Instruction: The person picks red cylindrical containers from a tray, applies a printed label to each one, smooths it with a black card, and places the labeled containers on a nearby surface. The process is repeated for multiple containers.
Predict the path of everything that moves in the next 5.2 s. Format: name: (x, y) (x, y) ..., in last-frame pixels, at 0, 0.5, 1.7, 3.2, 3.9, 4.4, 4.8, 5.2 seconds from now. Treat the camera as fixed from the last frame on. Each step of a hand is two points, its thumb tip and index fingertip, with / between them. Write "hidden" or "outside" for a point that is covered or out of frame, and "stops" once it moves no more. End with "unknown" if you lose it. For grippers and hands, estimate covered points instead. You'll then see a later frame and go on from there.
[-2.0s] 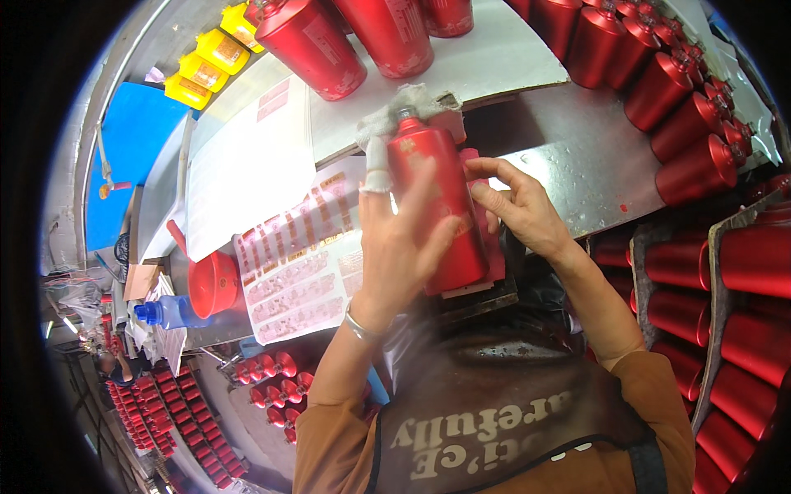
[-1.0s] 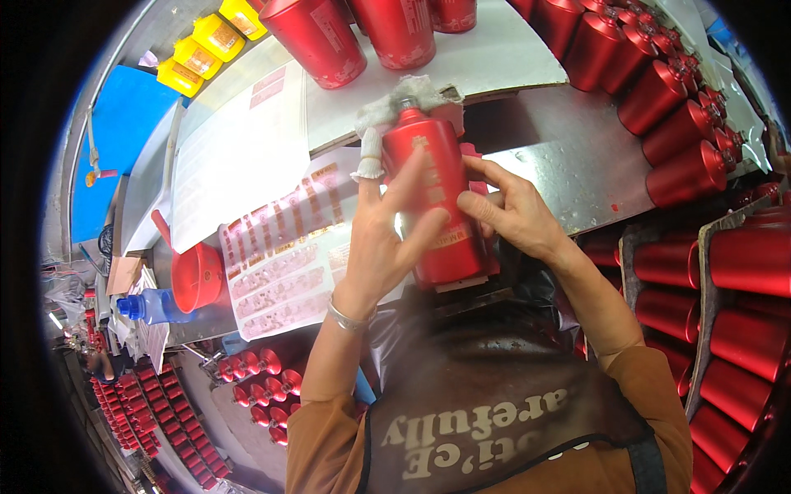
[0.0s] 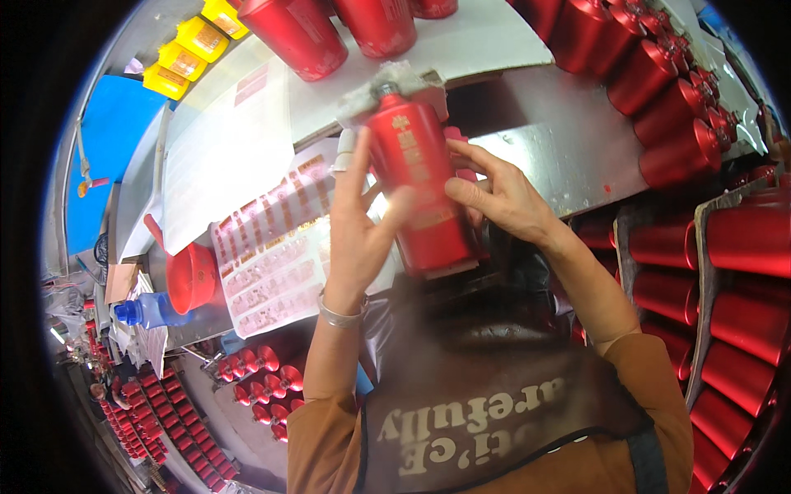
black smoothing card: hidden hidden hidden hidden (463, 195) (463, 176) (460, 182) (456, 190)
left hand: (412, 189)/(369, 132) (413, 206)/(367, 157) (414, 205)/(367, 157) (392, 205)/(353, 166) (415, 200)/(373, 165) (435, 249)/(378, 178) (460, 257)/(374, 187) (452, 266)/(382, 188)
right hand: (448, 186)/(450, 144) (444, 203)/(447, 164) (444, 202)/(447, 160) (421, 150)/(395, 134) (475, 201)/(482, 183) (476, 163)/(476, 148) (442, 259)/(421, 246) (453, 197)/(439, 163)

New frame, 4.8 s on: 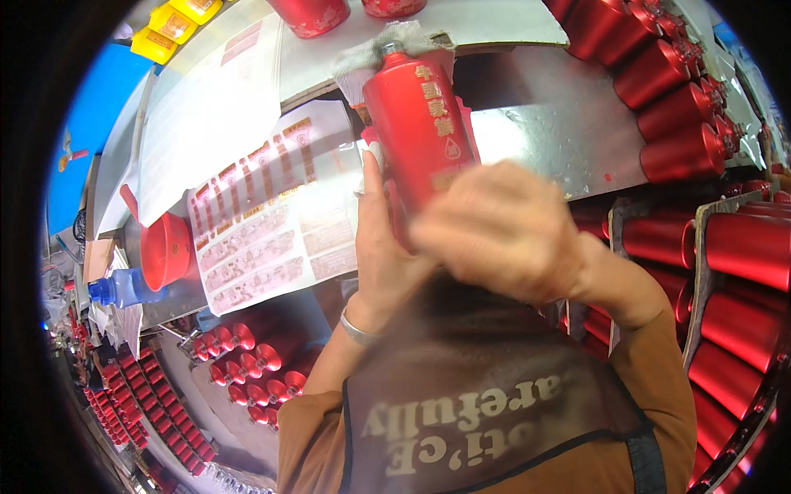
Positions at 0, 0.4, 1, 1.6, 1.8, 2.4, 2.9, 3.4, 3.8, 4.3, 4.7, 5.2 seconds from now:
black smoothing card: (464, 152) (462, 159) (486, 252) (487, 28) (520, 78) (525, 159) (573, 270) (598, 223) (583, 216) (609, 225) (607, 216) (578, 195)
translucent patterned label strip: (258, 285) (258, 285) (258, 285) (258, 285) (258, 285) (229, 297) (391, 225) (452, 203) (448, 202) (473, 204) (475, 199) (473, 197)
left hand: (456, 234)/(367, 152) (447, 243)/(376, 153) (433, 238)/(368, 157) (290, 280)/(295, 282) (226, 312)/(249, 316) (211, 298)/(204, 292) (323, 214)/(332, 216) (397, 225)/(388, 231) (359, 210)/(357, 185) (416, 196)/(365, 146) (434, 204)/(369, 149) (431, 204)/(365, 151)
right hand: (444, 234)/(424, 217) (459, 166)/(447, 128) (495, 247)/(476, 227) (474, 28)/(475, 4) (522, 66)/(522, 45) (507, 85)/(477, 114) (499, 253)/(487, 246) (550, 184)/(556, 188) (545, 178)/(552, 180) (574, 186)/(582, 189) (576, 177)/(583, 180) (554, 148)/(556, 132)

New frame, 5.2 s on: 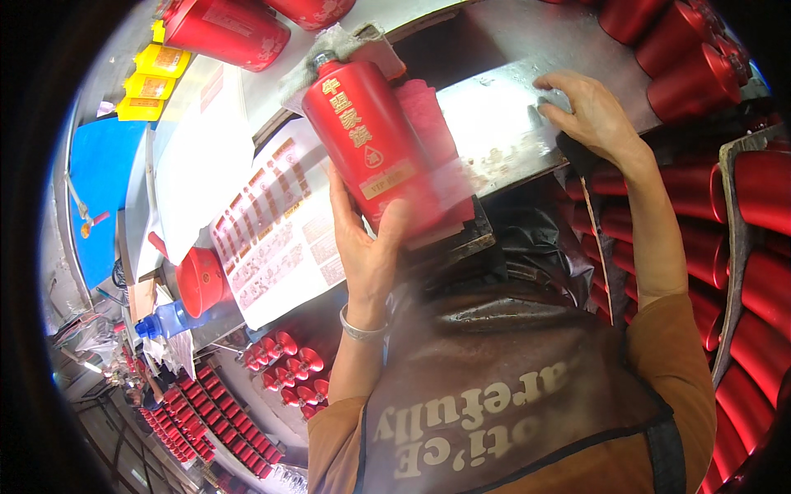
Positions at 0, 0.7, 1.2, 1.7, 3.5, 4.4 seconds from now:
black smoothing card: (578, 154) (484, 234) (484, 234) hidden hidden (525, 165)
translucent patterned label strip: (467, 177) (422, 203) (420, 206) (430, 198) (426, 195) (417, 202)
left hand: (401, 200)/(337, 160) (372, 192)/(332, 159) (368, 193)/(334, 156) unknown
right hand: (537, 106)/(539, 88) (411, 192)/(416, 130) (411, 180)/(416, 126) (444, 241)/(451, 182) (450, 242)/(430, 190) (545, 124)/(516, 124)

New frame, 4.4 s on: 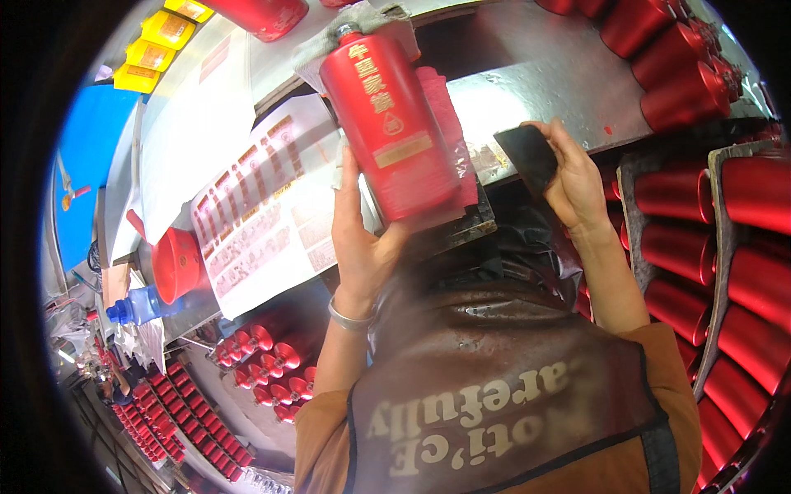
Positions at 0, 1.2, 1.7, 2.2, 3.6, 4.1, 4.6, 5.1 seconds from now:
black smoothing card: (528, 158) hidden (482, 156) hidden (534, 227) (472, 236) (475, 227) (490, 223)
left hand: (420, 206)/(348, 147) (417, 196)/(354, 145) (428, 206)/(345, 138) (452, 202)/(349, 131) (403, 210)/(355, 151) (368, 174)/(344, 136) (416, 163)/(344, 129) (426, 212)/(340, 146)
right hand: (550, 120)/(521, 119) (412, 258)/(383, 235) (488, 148)/(494, 110) (470, 229)/(478, 157) (496, 174)/(477, 174) (419, 177)/(433, 119) (434, 159)/(433, 122) (451, 150)/(444, 115)

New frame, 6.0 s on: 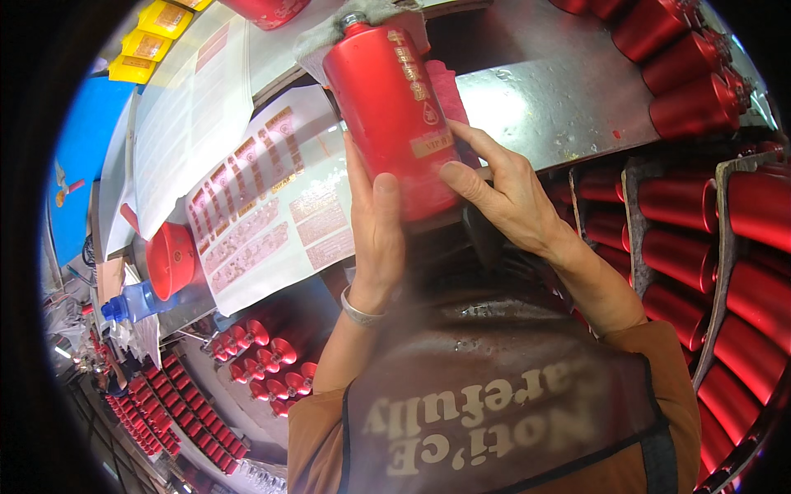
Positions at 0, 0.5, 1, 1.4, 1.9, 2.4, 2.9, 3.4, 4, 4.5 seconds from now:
black smoothing card: (483, 235) (453, 161) (448, 175) (471, 171) (499, 162) (508, 160) (486, 170) (494, 151) (467, 113) (488, 117)
translucent patterned label strip: (425, 190) (404, 198) (414, 195) (422, 193) (415, 192) (424, 192) (403, 196) (417, 192) (412, 192) (418, 189)
left hand: (385, 175)/(361, 124) (430, 215)/(334, 146) (429, 208)/(333, 145) (431, 207)/(372, 123) (422, 205)/(349, 142) (431, 200)/(367, 118) (421, 204)/(340, 146) (422, 207)/(362, 127) (422, 207)/(343, 138) (423, 201)/(333, 132)
right hand: (446, 170)/(448, 122) (470, 153)/(445, 114) (458, 227)/(439, 223) (494, 158)/(494, 140) (497, 151)/(502, 126) (511, 140)/(516, 119) (496, 157)/(500, 125) (501, 137)/(498, 119) (463, 132)/(452, 81) (490, 119)/(499, 84)

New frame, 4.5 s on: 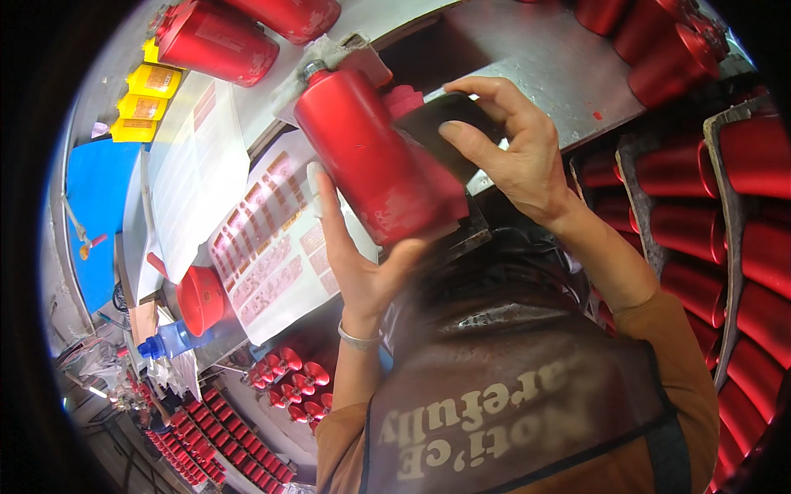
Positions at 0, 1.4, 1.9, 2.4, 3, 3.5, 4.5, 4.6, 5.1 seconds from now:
black smoothing card: (445, 133) (474, 151) (460, 171) (441, 201) (475, 177) (413, 152) (464, 254) (467, 251) (450, 192)
left hand: (407, 222)/(316, 173) (412, 220)/(334, 158) (418, 222)/(327, 179) (407, 224)/(330, 182) (401, 223)/(325, 177) (408, 216)/(336, 174) (399, 227)/(339, 184) (398, 230)/(347, 184) (409, 224)/(341, 179)
right hand: (447, 134)/(450, 98) (469, 135)/(472, 117) (466, 164)/(472, 138) (450, 185)/(457, 153) (474, 159)/(477, 147) (413, 156)/(406, 113) (468, 238)/(450, 222) (483, 237)/(462, 217) (446, 175)/(427, 144)

